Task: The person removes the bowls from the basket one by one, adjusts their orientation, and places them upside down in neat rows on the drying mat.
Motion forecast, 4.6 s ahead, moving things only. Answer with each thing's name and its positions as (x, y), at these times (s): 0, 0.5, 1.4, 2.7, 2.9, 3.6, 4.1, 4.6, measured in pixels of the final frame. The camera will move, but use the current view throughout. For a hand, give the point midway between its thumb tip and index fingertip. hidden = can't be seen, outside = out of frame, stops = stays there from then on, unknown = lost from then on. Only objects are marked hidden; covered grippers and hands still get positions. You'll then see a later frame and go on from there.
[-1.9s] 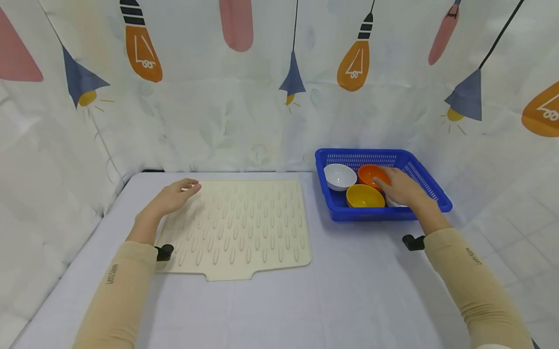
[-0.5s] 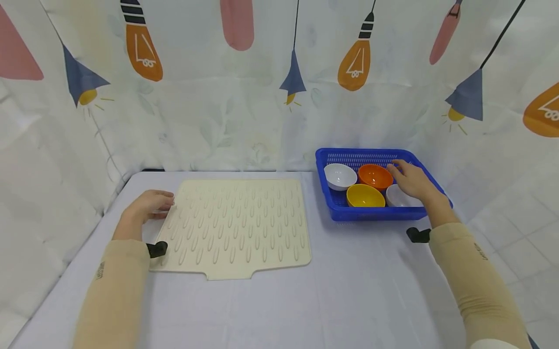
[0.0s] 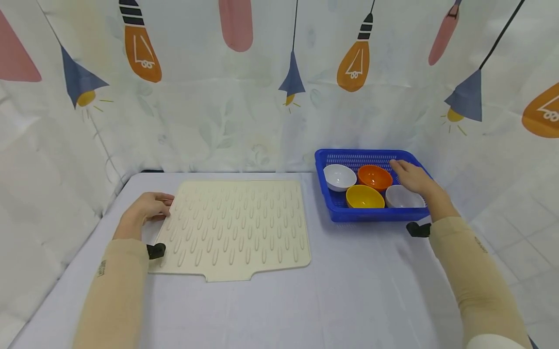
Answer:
white bowl: (404, 198) (404, 198) (401, 198) (407, 192) (405, 187) (395, 173) (375, 171) (358, 172)
left hand: (159, 207) (159, 207) (159, 208) (158, 208) (158, 208) (166, 194) (189, 183) (206, 177)
right hand: (389, 160) (398, 166) (399, 190) (411, 182) (411, 176) (403, 167) (382, 166) (363, 167)

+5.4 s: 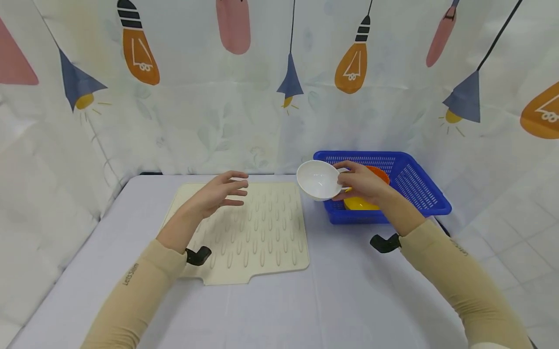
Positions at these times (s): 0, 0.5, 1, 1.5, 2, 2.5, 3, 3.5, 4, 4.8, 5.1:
white bowl: (319, 180) (293, 192) (282, 197) (279, 200) (276, 202) (275, 202) (274, 202) (274, 206) (277, 213) stops
left hand: (237, 181) (253, 184) (257, 190) (255, 191) (251, 193) (251, 201) (255, 212) (256, 221) (259, 226) (263, 230) (269, 223)
right hand: (326, 176) (301, 188) (289, 193) (286, 192) (285, 188) (283, 190) (282, 191) (277, 192) (275, 199) stops

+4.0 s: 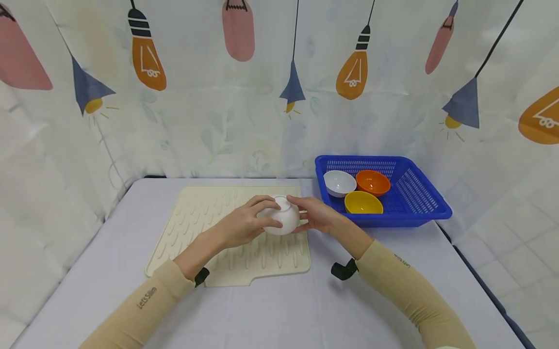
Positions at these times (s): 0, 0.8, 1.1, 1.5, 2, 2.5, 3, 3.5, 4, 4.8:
white bowl: (279, 215) (281, 217) (281, 216) (279, 215) (279, 215) (275, 213) (274, 213) (269, 213) (257, 210) (229, 207)
left hand: (261, 228) (265, 231) (271, 225) (269, 220) (270, 219) (265, 217) (265, 219) (259, 218) (245, 212) (217, 210)
right hand: (277, 201) (278, 204) (279, 205) (277, 205) (280, 203) (277, 207) (272, 210) (265, 215) (251, 210) (223, 208)

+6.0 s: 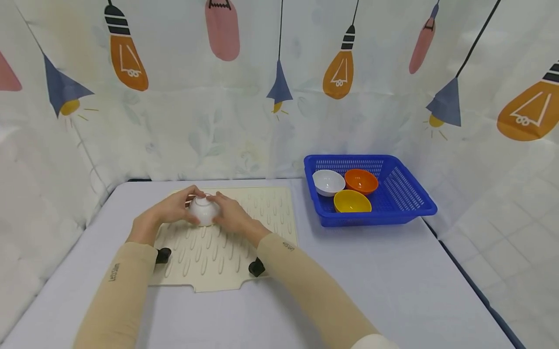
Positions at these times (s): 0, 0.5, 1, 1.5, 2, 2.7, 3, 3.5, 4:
left hand: (191, 212) (191, 210) (193, 205) (186, 198) (177, 197) (155, 205) (149, 207) (139, 214) (142, 227)
right hand: (199, 209) (207, 207) (214, 215) (232, 215) (258, 204) (288, 187) (304, 177) (324, 167) (337, 163)

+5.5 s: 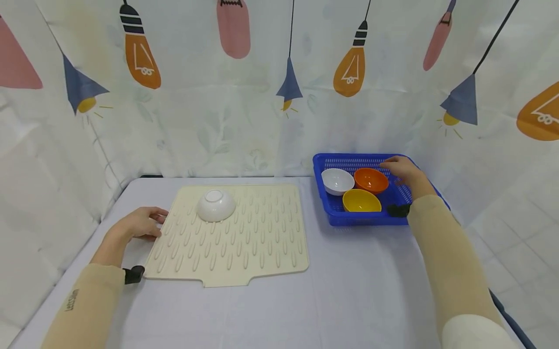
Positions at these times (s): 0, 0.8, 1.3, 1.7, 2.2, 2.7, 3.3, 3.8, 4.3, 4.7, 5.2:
orange bowl: (371, 180) (370, 181) (369, 181) (371, 181) (373, 174) (366, 167) (351, 164) (340, 165) (323, 176) (316, 187) (303, 202)
right hand: (379, 164) (374, 179) (375, 185) (377, 179) (381, 169) (374, 162) (361, 158) (349, 160) (335, 170) (322, 181) (307, 195)

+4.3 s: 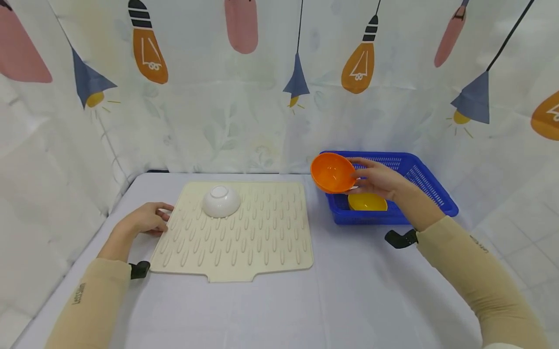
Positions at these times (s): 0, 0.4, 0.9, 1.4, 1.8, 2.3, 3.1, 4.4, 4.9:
orange bowl: (333, 173) (322, 184) (307, 199) (296, 209) (290, 212) (284, 212) (276, 213) (272, 214) (270, 213)
left hand: (157, 223) (157, 222) (157, 221) (159, 217) (163, 211) (171, 205) (188, 196) (243, 203) (246, 204)
right hand: (341, 168) (328, 179) (313, 193) (301, 202) (295, 204) (289, 204) (281, 206) stops

